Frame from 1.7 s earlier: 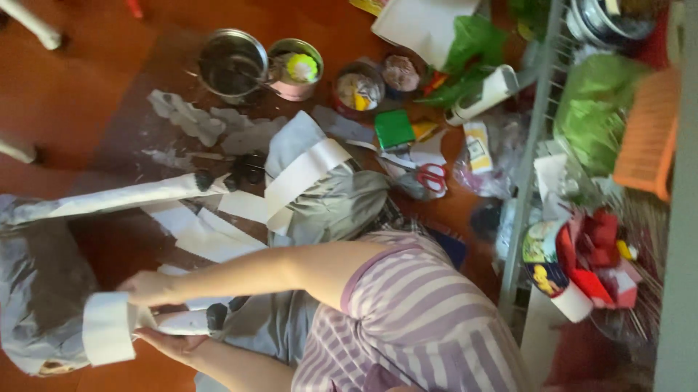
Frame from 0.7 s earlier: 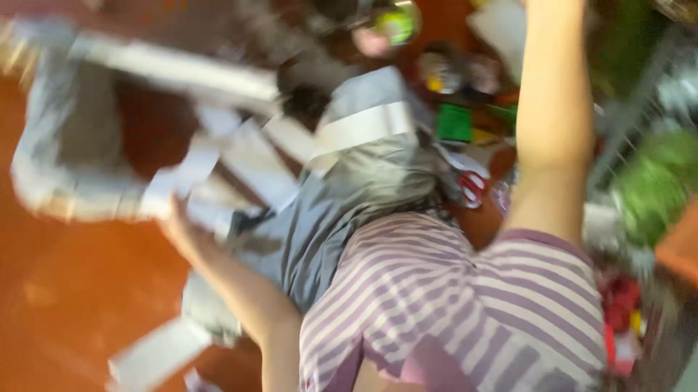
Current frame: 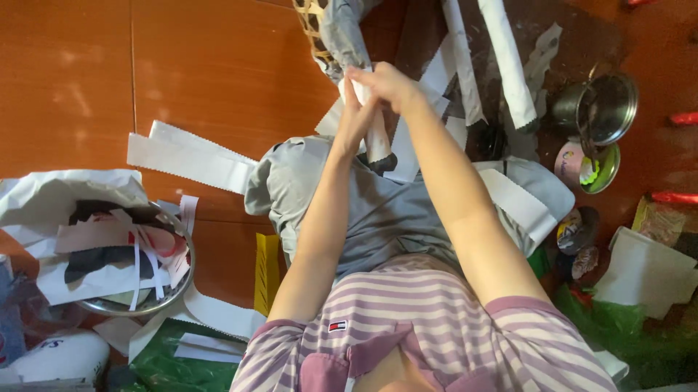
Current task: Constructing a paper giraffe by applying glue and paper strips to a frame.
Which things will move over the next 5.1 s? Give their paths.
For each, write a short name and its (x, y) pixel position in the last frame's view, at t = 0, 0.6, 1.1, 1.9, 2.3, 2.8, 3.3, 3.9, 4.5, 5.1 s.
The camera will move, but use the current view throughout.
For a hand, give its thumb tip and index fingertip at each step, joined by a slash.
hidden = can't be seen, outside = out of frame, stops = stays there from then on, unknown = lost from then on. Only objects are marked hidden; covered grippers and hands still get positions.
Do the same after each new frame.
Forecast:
paper-covered woven giraffe frame: (354, 22) outside outside outside outside outside outside outside outside outside
white paper strip with zigzag edges: (356, 89) (361, 88) (377, 37) (381, 59) (382, 53) (394, 55) (388, 58) (377, 55) (347, 80) (355, 77)
left hand: (378, 93)/(350, 71) (333, 38)/(290, 10) (354, 68)/(364, 66) (374, 84)/(376, 82) (375, 81)/(381, 81) (385, 81)/(385, 77) (374, 80)/(374, 77) (377, 78)/(376, 78) (368, 85)/(376, 84) (330, 59)/(340, 51)
right hand: (352, 69)/(357, 77) (349, 85)/(368, 43) (376, 49)/(378, 56) (402, 36)/(401, 33) (377, 137)/(392, 108) (369, 141)/(383, 106) (407, 51)/(401, 48) (409, 44)/(411, 43) (332, 57)/(356, 61) (341, 45)/(334, 36)

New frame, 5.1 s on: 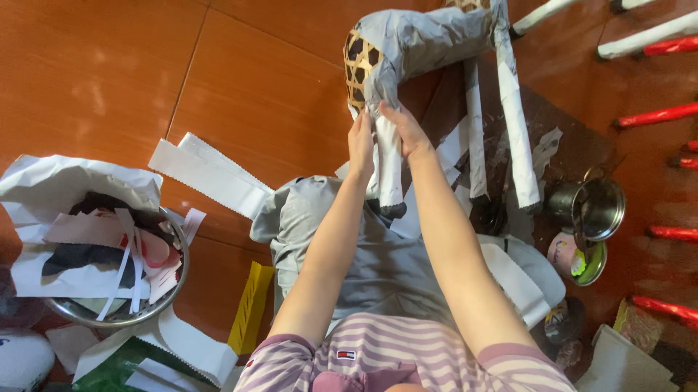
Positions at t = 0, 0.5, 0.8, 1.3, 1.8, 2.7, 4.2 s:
paper-covered woven giraffe frame: (423, 40) (428, 48) (428, 51) (429, 46) (431, 41) (428, 27) outside
white paper strip with zigzag edges: (385, 131) (388, 133) (390, 136) (389, 125) (391, 122) (397, 91) hidden
left hand: (367, 111)/(375, 107) (369, 114)/(375, 122) (372, 118)/(377, 120) (369, 114)/(383, 112) (375, 108)/(384, 110) (369, 116)/(367, 106) (315, 117)/(258, 58)
right hand: (383, 102)/(375, 94) (379, 157)/(401, 131) (379, 168)/(397, 138) (375, 158)/(393, 127) (378, 158)/(394, 124) (389, 133)/(408, 97) (345, 69)/(402, 4)

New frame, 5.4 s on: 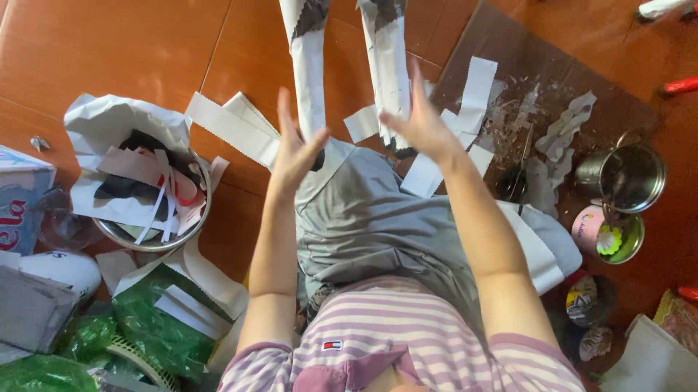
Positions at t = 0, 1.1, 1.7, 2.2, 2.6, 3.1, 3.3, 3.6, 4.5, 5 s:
paper-covered woven giraffe frame: (347, 16) (339, 68) stops
long white paper strip with zigzag edges: (534, 248) (528, 251) (657, 290) (610, 230) (505, 236) (453, 241) (485, 222) (481, 200) (472, 192) (494, 161)
short torn piece of white paper: hidden hidden hidden hidden hidden (529, 216) (504, 185) hidden hidden hidden
creased white paper strip: (474, 103) (474, 103) (474, 103) (474, 103) (474, 103) (474, 103) (474, 103) (474, 103) (492, 89) (454, 140)
left hand: (326, 126)/(280, 84) (402, 279)/(404, 273) (545, 232)/(577, 184) unknown
right hand: (378, 111)/(417, 50) (497, 246)/(515, 229) (561, 220)/(568, 197) (567, 172)/(571, 172) (486, 206)/(492, 206) (468, 209)/(465, 210) (522, 174)/(514, 173) (488, 184)/(506, 164) (480, 104)/(488, 98) (422, 110)/(428, 98)

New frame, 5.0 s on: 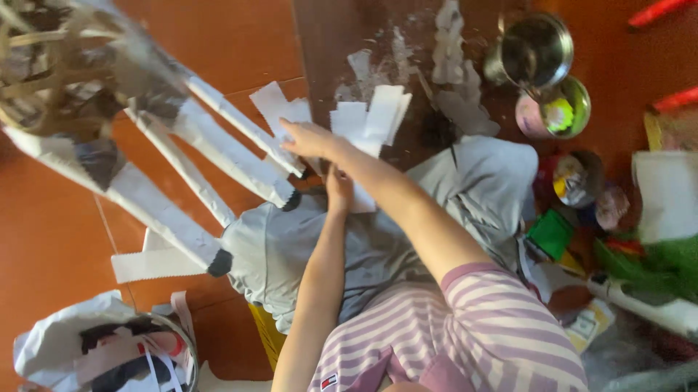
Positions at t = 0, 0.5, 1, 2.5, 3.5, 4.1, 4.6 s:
long white paper strip with zigzag edges: (371, 142) (376, 153) (374, 157) (369, 154) (357, 165) (359, 159) (320, 209)
thin glue brush: hidden (525, 88) (528, 98) hidden (383, 238) (506, 73) (487, 73)
left hand: (352, 169)/(343, 154) (365, 182)/(353, 174) (348, 184)/(343, 185) (348, 199)/(348, 189) (342, 176)/(354, 172) (350, 182)/(356, 174) (276, 210)/(289, 166)
right hand: (289, 142)/(288, 128) (539, 96)/(540, 90) (552, 100)/(552, 101) (415, 204)/(405, 187) (409, 255)/(405, 246) (496, 126)/(498, 100) (372, 238)/(372, 226)

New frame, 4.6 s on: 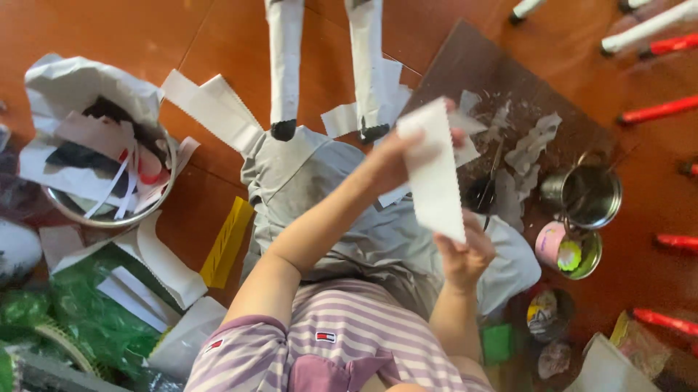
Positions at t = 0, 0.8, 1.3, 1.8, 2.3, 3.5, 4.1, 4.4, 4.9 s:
paper-covered woven giraffe frame: (325, 27) (325, 27) (325, 27) (325, 27) (325, 27) (325, 27) (325, 27) outside outside
long white paper strip with zigzag edges: (433, 169) (339, 52) outside outside outside outside outside outside outside
thin glue brush: (609, 189) (612, 159) stops
left hand: (416, 137)/(447, 116) (282, 87)/(284, 80) outside outside (268, 40)/(273, 35) outside outside outside outside
right hand: (442, 225)/(450, 216) outside outside outside outside outside outside unknown

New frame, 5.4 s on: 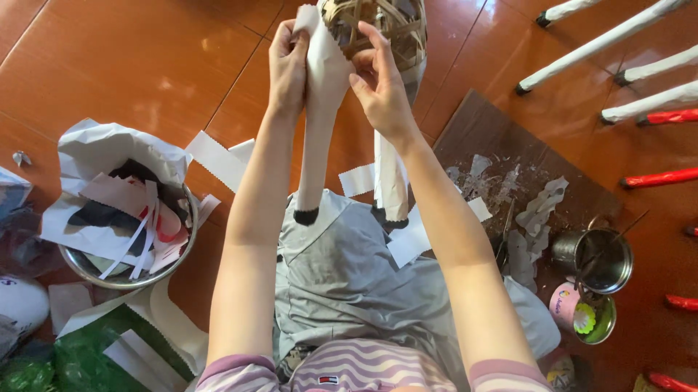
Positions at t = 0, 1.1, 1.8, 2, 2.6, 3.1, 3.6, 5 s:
paper-covered woven giraffe frame: (369, 44) (369, 47) (361, 52) (381, 65) (356, 71) (339, 123) stops
long white paper strip with zigzag edges: (325, 60) (331, 77) (321, 76) (337, 74) stops
creased white paper strip: (409, 242) (409, 242) (409, 242) (409, 242) (409, 242) (435, 210) (442, 215) (485, 200)
left hand: (304, 27)/(312, 27) (310, 22)/(326, 31) (261, 68)/(277, 26) (266, 133)/(268, 102) (308, 210)/(298, 166) (409, 244)/(405, 240) (407, 248)/(405, 220) (421, 213)/(421, 220)
right hand: (350, 76)/(363, 24) (352, 84)/(356, 37) (358, 89)/(366, 28) (413, 146)/(418, 117) (392, 220)/(406, 176) (432, 236)/(440, 223) (452, 235)/(452, 243) (534, 206)/(548, 203)

